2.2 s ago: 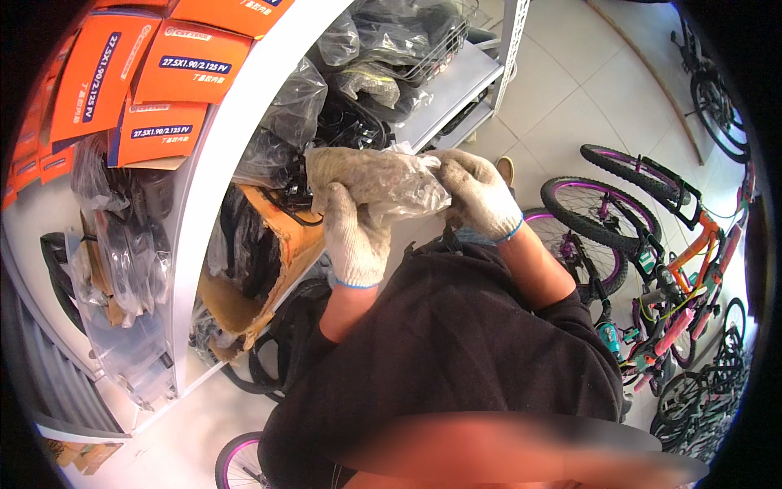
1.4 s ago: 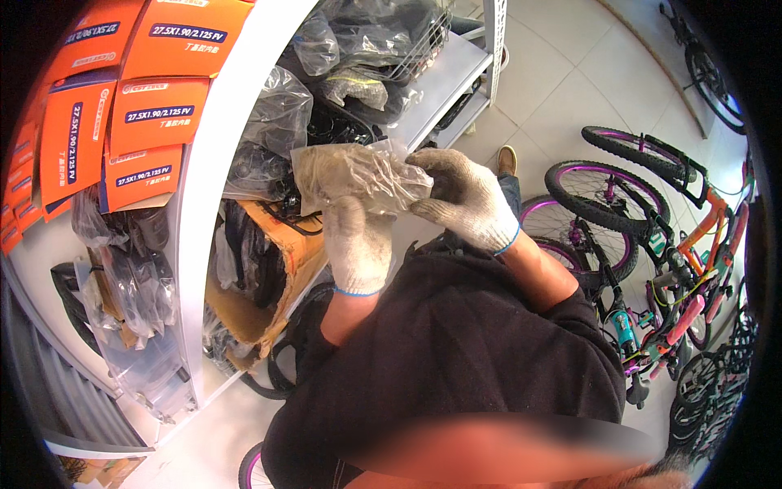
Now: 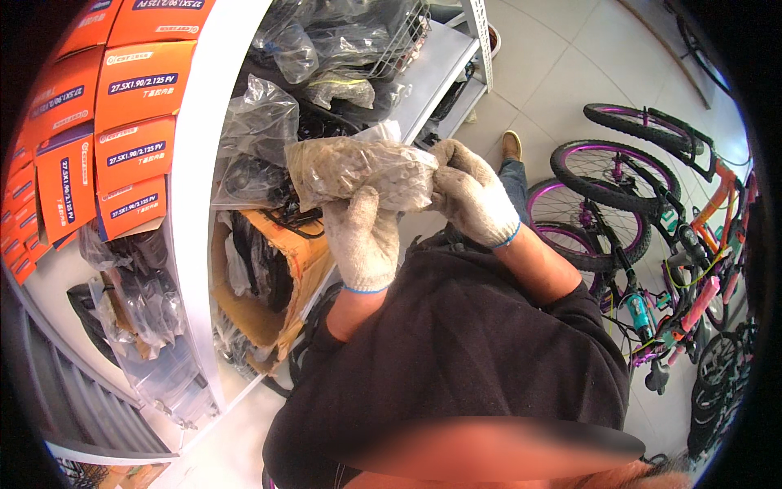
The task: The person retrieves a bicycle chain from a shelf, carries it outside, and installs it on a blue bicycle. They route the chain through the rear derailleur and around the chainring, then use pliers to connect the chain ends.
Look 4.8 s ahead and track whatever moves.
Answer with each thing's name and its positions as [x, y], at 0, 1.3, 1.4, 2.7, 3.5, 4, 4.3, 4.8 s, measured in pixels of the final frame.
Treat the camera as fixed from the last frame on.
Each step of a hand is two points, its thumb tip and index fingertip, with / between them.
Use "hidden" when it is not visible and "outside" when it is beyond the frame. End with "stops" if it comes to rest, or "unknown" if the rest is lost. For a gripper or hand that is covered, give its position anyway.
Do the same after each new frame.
clear plastic bag of chains: [362, 174] [453, 77] [463, 66] hidden outside outside outside [569, 0]
left hand: [372, 193]/[340, 153] [441, 84]/[435, 62] [458, 67]/[454, 48] unknown
right hand: [438, 169]/[427, 163] [511, 107]/[504, 93] [520, 97]/[514, 81] unknown

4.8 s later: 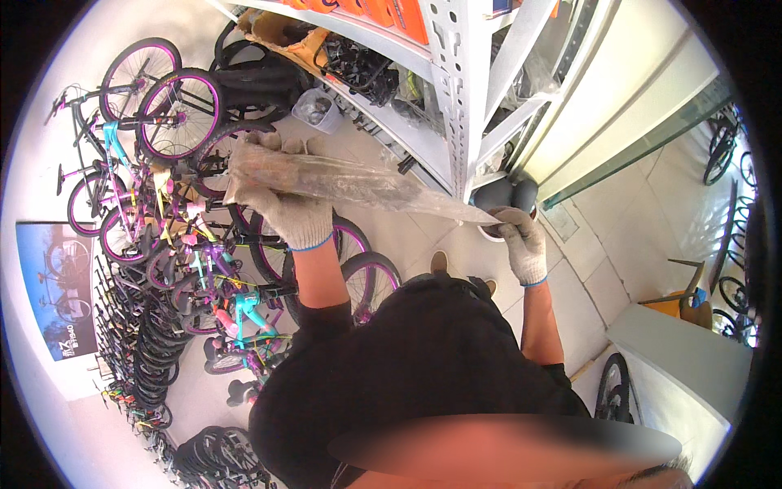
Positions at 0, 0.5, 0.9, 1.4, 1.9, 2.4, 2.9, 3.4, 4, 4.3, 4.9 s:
clear plastic bag of chains: [345, 183] [329, 193] [301, 194] [305, 177] [368, 210] [410, 218] [409, 226] [416, 225] [416, 226] [374, 203] [344, 177]
bicycle chain: hidden hidden hidden hidden hidden hidden hidden hidden hidden [512, 215] [451, 216]
left hand: [231, 200]/[253, 136] [187, 221]/[212, 129] [168, 230]/[194, 120] [156, 183]/[199, 109] [305, 170]/[305, 168] [429, 222]/[412, 206] [420, 226]/[414, 215] [432, 227]/[424, 215] [390, 201]/[384, 195] [263, 180]/[271, 168] [194, 106]/[209, 101]
right hand: [503, 231]/[496, 222] [483, 230]/[474, 222] [478, 228]/[465, 221] [443, 228]/[427, 219] [448, 206]/[439, 203] [427, 204]/[437, 214] [436, 219]/[442, 212] [447, 227]/[448, 217] [481, 225]/[481, 211] [515, 219]/[510, 208] [472, 214]/[459, 204]

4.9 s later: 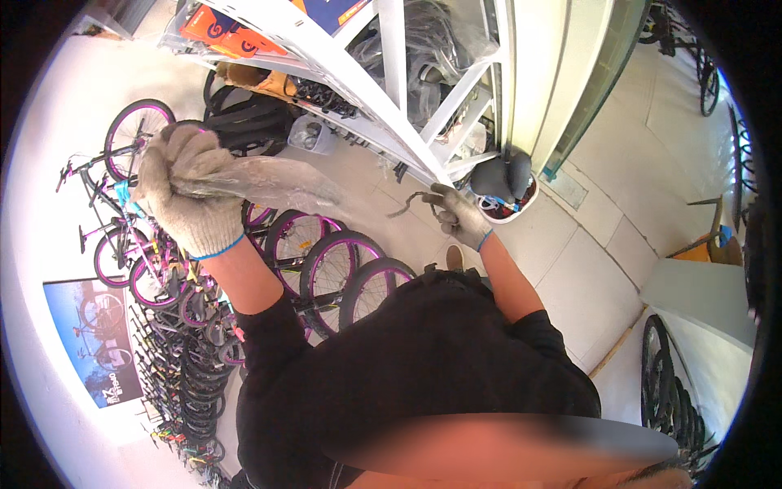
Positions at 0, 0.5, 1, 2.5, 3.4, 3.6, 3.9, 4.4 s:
clear plastic bag of chains: [263, 181] [268, 194] [263, 211] [431, 154] [429, 147] [433, 154] [434, 159] [424, 148]
bicycle chain: [428, 202] [403, 226] [475, 221] [594, 246] [588, 248] [584, 241] [575, 239] [586, 248]
left hand: [150, 160]/[160, 155] [148, 163]/[160, 168] [127, 216]/[142, 214] [416, 137]/[429, 138] [417, 143]/[405, 147] [422, 152]/[423, 154] [421, 139]/[426, 138] [422, 157]/[412, 147]
right hand: [446, 195]/[434, 189] [401, 221]/[396, 218] [491, 195]/[477, 209] [627, 243]/[611, 236] [616, 244]/[602, 237] [612, 237]/[599, 231] [603, 234]/[592, 231] [608, 245]/[598, 241]

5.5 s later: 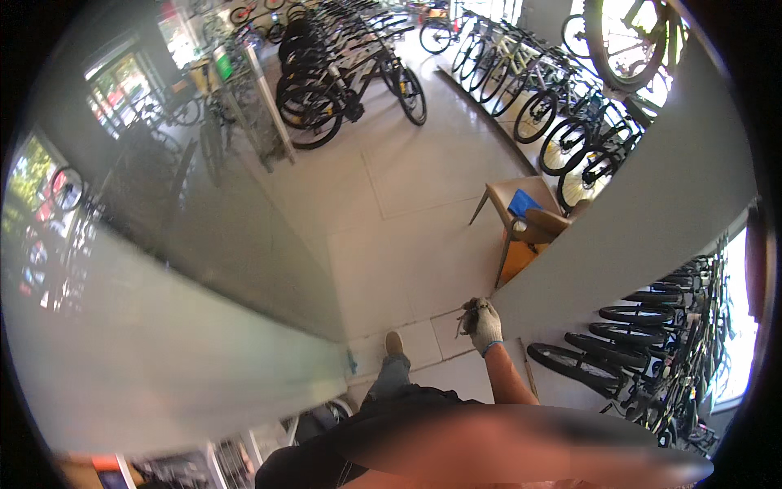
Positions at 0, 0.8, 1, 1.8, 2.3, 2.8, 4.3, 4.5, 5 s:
bicycle chain: [469, 317] [474, 112] [466, 82] [464, 26] [448, 17] [427, 5] outside outside outside
left hand: [357, 407]/[356, 410] [462, 126]/[466, 120] [448, 84]/[450, 83] [431, 8]/[432, 10] [417, 5]/[419, 6] outside outside outside outside
right hand: [480, 298]/[472, 300] [480, 92]/[475, 99] [484, 79]/[484, 77] [498, 42]/[498, 43] [478, 32]/[479, 30] [454, 31]/[455, 32] [407, 6]/[406, 7] [419, 13]/[419, 15] outside

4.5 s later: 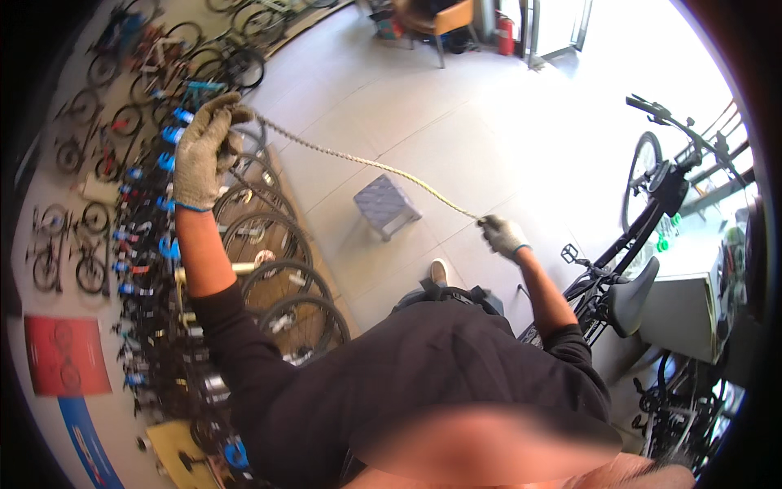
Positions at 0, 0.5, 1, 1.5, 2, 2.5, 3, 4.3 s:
bicycle chain: [354, 159] [514, 10] [599, 7] [629, 58] [646, 42] hidden hidden hidden
left hand: [224, 112]/[237, 101] [359, 43]/[362, 39] [479, 51]/[479, 51] [528, 32]/[527, 35] [586, 3]/[590, 6] [666, 26]/[671, 32] unknown
right hand: [484, 227]/[481, 228] [659, 40]/[661, 38] unknown

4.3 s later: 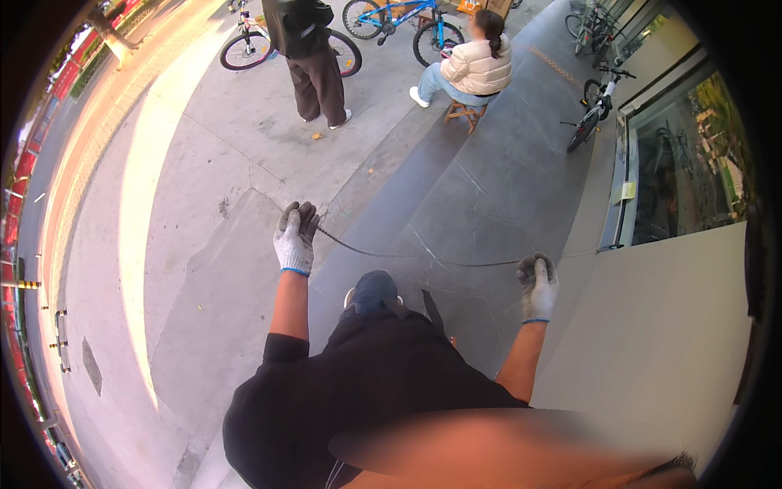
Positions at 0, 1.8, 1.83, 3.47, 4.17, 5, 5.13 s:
bicycle chain: [409, 258] [580, 44] [579, 42] outside outside outside [396, 5]
left hand: [292, 212]/[295, 204] [552, 28]/[553, 31] [549, 26]/[550, 29] outside outside outside [397, 4]/[397, 7]
right hand: [541, 261]/[537, 255] [613, 57]/[611, 58] [611, 55]/[610, 56] outside outside outside [396, 5]/[394, 7]

